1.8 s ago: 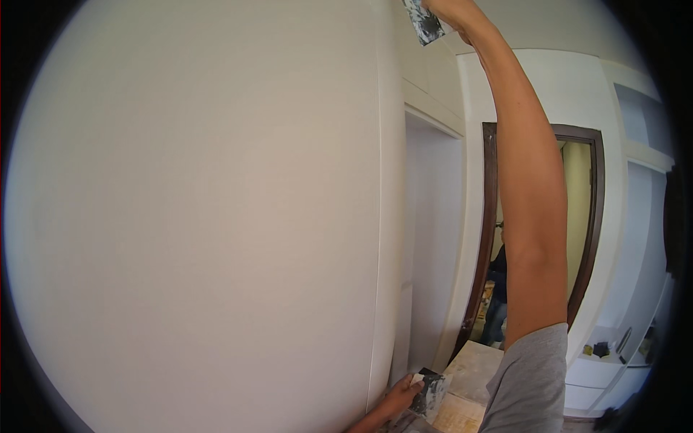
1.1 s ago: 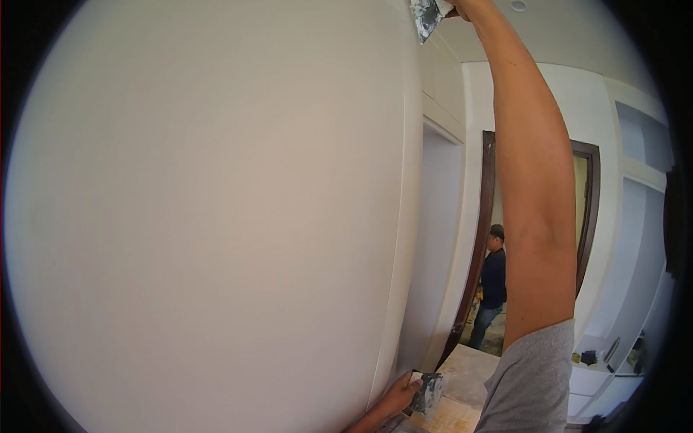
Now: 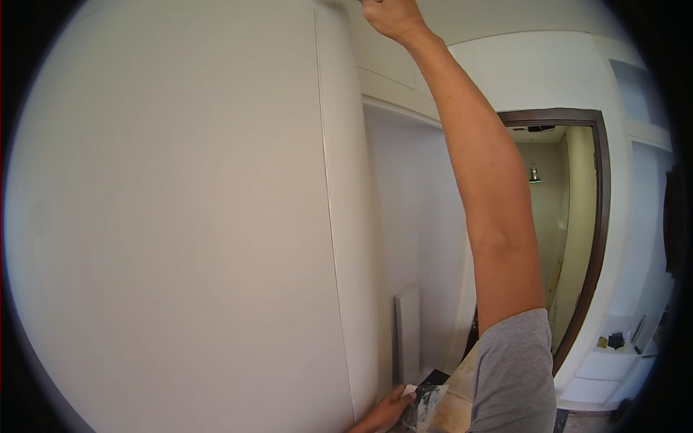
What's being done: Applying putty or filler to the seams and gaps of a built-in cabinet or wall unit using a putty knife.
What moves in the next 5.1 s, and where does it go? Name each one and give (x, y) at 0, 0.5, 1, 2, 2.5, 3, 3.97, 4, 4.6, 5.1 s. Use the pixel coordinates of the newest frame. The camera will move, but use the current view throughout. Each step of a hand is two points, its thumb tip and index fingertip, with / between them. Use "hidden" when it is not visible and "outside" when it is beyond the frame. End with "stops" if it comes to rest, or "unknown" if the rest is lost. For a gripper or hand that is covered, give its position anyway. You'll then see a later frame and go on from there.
left hand: (412, 393)/(414, 391) (403, 394)/(408, 391) (403, 397)/(409, 393) (406, 390)/(409, 387) (404, 388)/(403, 383) (404, 388)/(406, 383) (407, 389)/(400, 383) (407, 389)/(399, 383) (403, 389)/(394, 384) (405, 387)/(407, 383)
right hand: outside (399, 7)/(393, 1) outside outside outside outside outside outside outside outside

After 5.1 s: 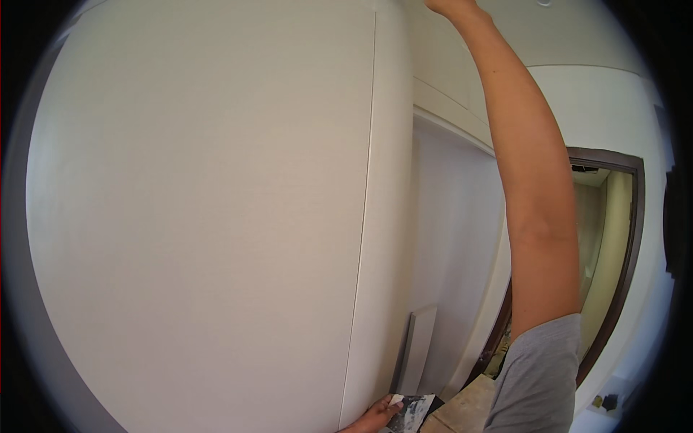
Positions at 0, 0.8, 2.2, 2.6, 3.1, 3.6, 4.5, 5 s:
putty-smeared metal scraper: hidden hidden (540, 306) outside outside outside outside outside
putty-smeared metal scraper: (412, 411) (413, 415) (404, 418) outside outside outside outside outside
left hand: (400, 403)/(403, 399) (400, 405)/(397, 401) (394, 407)/(399, 402) outside/(401, 429) outside outside outside outside
right hand: outside outside (551, 308)/(558, 286) (489, 423)/(479, 421) outside outside outside outside

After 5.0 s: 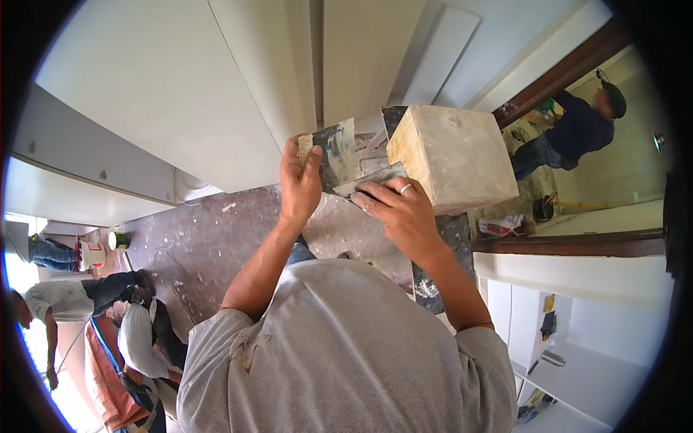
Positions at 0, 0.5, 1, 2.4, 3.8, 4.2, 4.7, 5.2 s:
putty-smeared metal scraper: (370, 181) (394, 189) (374, 186) (376, 185) (383, 188) (383, 187) (387, 195) (391, 193)
putty-smeared metal scraper: (330, 156) (320, 155) (315, 162) (322, 170) (320, 154) (326, 161) (313, 152) (311, 151)
left hand: (317, 145)/(316, 133) (300, 151)/(300, 144) (297, 163)/(297, 155) (304, 167)/(299, 158) (301, 147)/(298, 135) (309, 149)/(309, 146) (297, 150)/(296, 143) (290, 149)/(292, 142)
right hand: (379, 206)/(361, 194) (393, 199)/(384, 181) (390, 201)/(374, 180) (390, 183)/(377, 170) (411, 212)/(388, 192) (395, 215)/(376, 199) (394, 211)/(378, 193) (410, 204)/(387, 182)

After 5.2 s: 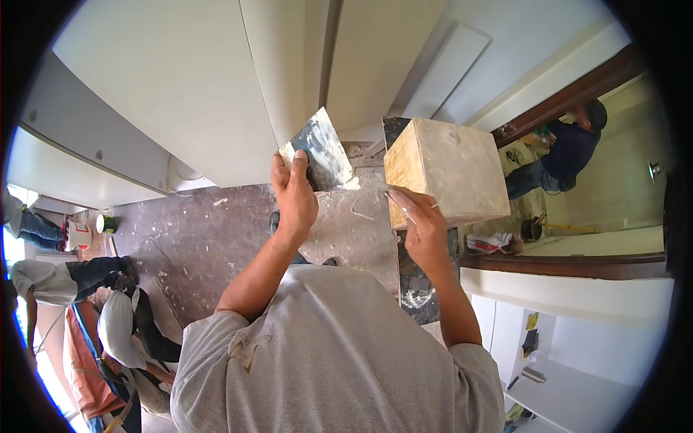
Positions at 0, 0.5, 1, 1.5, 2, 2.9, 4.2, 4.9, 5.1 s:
putty-smeared metal scraper: (394, 201) (379, 192) (381, 193) (382, 207) (414, 228) (388, 215) (261, 224) stops
putty-smeared metal scraper: (318, 153) (321, 158) (321, 163) (324, 171) (279, 212) (280, 228) (194, 198) (194, 200) (197, 190)
left hand: (299, 149)/(300, 142) (299, 152)/(297, 139) (302, 154)/(302, 146) (308, 162)/(302, 154) (263, 206)/(265, 201) (267, 221)/(270, 216) (196, 187)/(199, 189) (194, 187)/(197, 190) (199, 178)/(200, 181)
right hand: (411, 214)/(392, 190) (403, 215)/(379, 196) (400, 218)/(378, 199) (405, 220)/(380, 208) (428, 231)/(424, 212) (421, 211)/(400, 196) (276, 236)/(273, 222) (271, 239)/(272, 228) (270, 237)/(271, 225)

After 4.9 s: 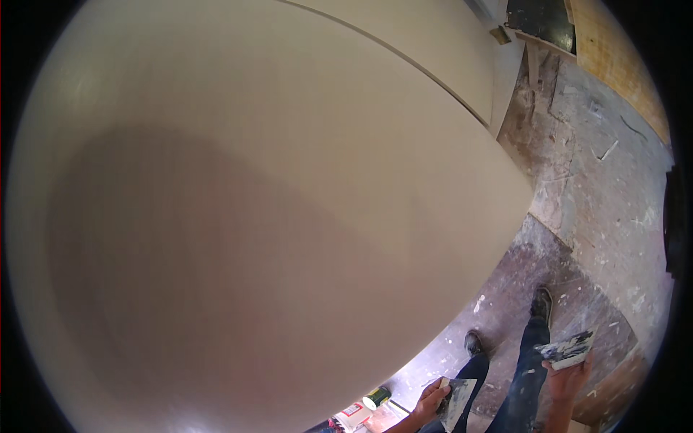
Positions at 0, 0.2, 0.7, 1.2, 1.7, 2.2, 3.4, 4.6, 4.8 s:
putty-smeared metal scraper: (566, 350) (565, 351) (558, 353) (557, 353) (553, 366) (580, 308) (528, 260) (516, 260) (511, 261)
putty-smeared metal scraper: (457, 399) (453, 398) (448, 395) (441, 401) (436, 389) (433, 397) (409, 398) stops
left hand: (446, 386)/(451, 383) (442, 381)/(447, 381) (442, 377)/(442, 374) (434, 379)/(432, 376) (435, 370)/(438, 365) (433, 370)/(440, 361) (418, 374)/(420, 361) (417, 374)/(422, 367) (418, 375)/(423, 366)
right hand: (590, 349)/(582, 332) (590, 351)/(581, 334) (579, 352)/(569, 336) (577, 353)/(571, 336) (584, 364)/(574, 348) (594, 323)/(582, 301) (509, 311)/(520, 271) (490, 308)/(506, 273) (487, 312)/(501, 275)

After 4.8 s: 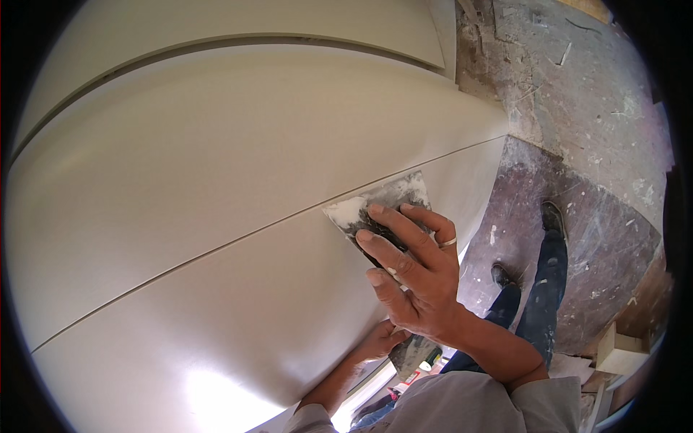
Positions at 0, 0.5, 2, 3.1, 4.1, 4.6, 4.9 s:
putty-smeared metal scraper: (380, 216) (385, 218) (375, 223) (380, 224) (376, 227) (373, 235) (408, 237)
right hand: (373, 268)/(365, 234) (380, 267)/(371, 234) (375, 273)/(363, 239) (381, 270)/(372, 240) (379, 276)/(366, 242) (387, 283)/(372, 252) (432, 269)/(420, 240)

